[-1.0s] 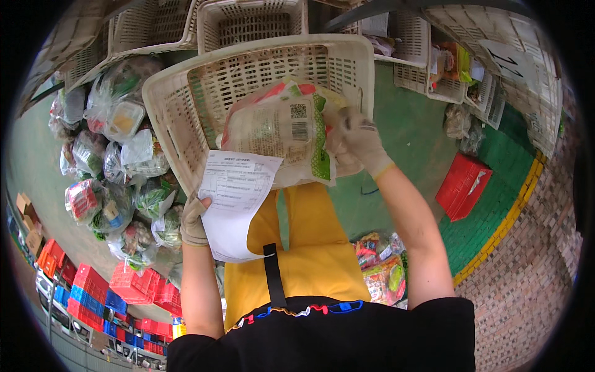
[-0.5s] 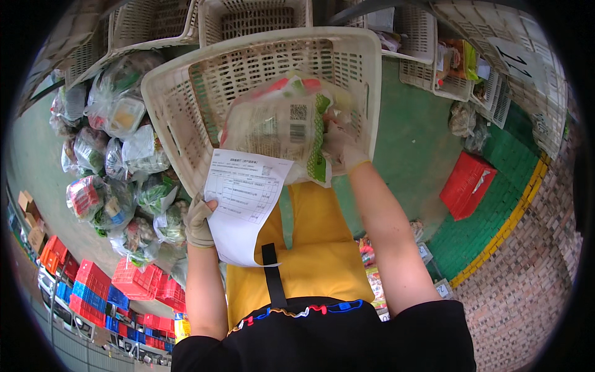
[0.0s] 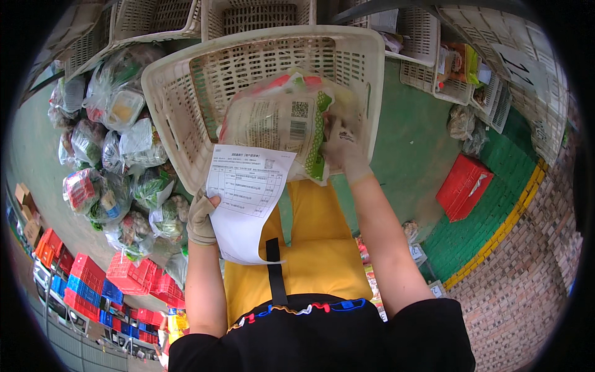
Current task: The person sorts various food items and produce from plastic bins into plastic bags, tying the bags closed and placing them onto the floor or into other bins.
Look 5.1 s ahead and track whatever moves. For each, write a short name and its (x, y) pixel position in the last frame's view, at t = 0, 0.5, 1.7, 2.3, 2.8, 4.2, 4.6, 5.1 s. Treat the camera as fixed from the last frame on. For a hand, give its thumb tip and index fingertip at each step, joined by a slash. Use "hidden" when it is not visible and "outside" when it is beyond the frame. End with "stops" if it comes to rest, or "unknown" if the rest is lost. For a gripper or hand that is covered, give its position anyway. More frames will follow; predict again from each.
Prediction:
printed paper order slip: (246, 200) (248, 199) (267, 186) (262, 173) (241, 104) (215, 103) (216, 102) (221, 106)
clear food packet with green edge: (279, 130) (278, 137) (249, 121) hidden hidden hidden hidden hidden
clear plastic bag of groceries with green print: (302, 102) (302, 102) (302, 102) (264, 133) (276, 132) (228, 132) (232, 135) (240, 137)
left hand: (215, 200)/(223, 170) (218, 203)/(225, 175) (248, 200)/(245, 179) (250, 202)/(259, 188) (201, 201)/(215, 192) (254, 177)/(255, 172) (226, 153)/(231, 131) (250, 172)/(246, 146)
right hand: (327, 132)/(333, 123) (317, 143)/(323, 133) (309, 152)/(304, 148) (257, 119)/(252, 121) (327, 120)/(338, 103) (262, 161)/(260, 147) (269, 164)/(256, 147) (306, 173)/(294, 167)

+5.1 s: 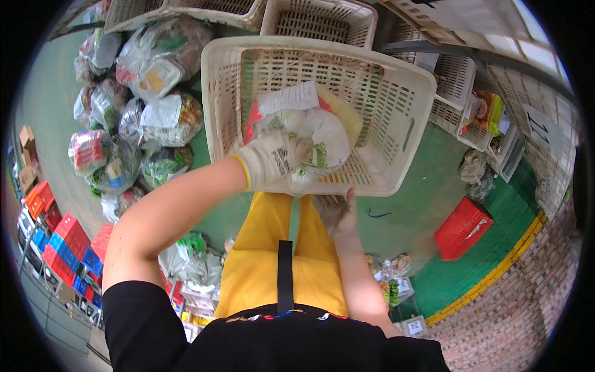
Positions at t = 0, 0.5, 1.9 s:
large white plastic basket: (314, 113) (390, 182) (425, 286)
clear plastic bag of groceries with green print: (302, 135) (189, 282) (220, 278)
left hand: (299, 172)/(301, 146) (136, 338)/(114, 329) (288, 344)/(309, 305)
right hand: (343, 189)/(329, 180) (382, 260)/(379, 248) (389, 349)/(412, 330)

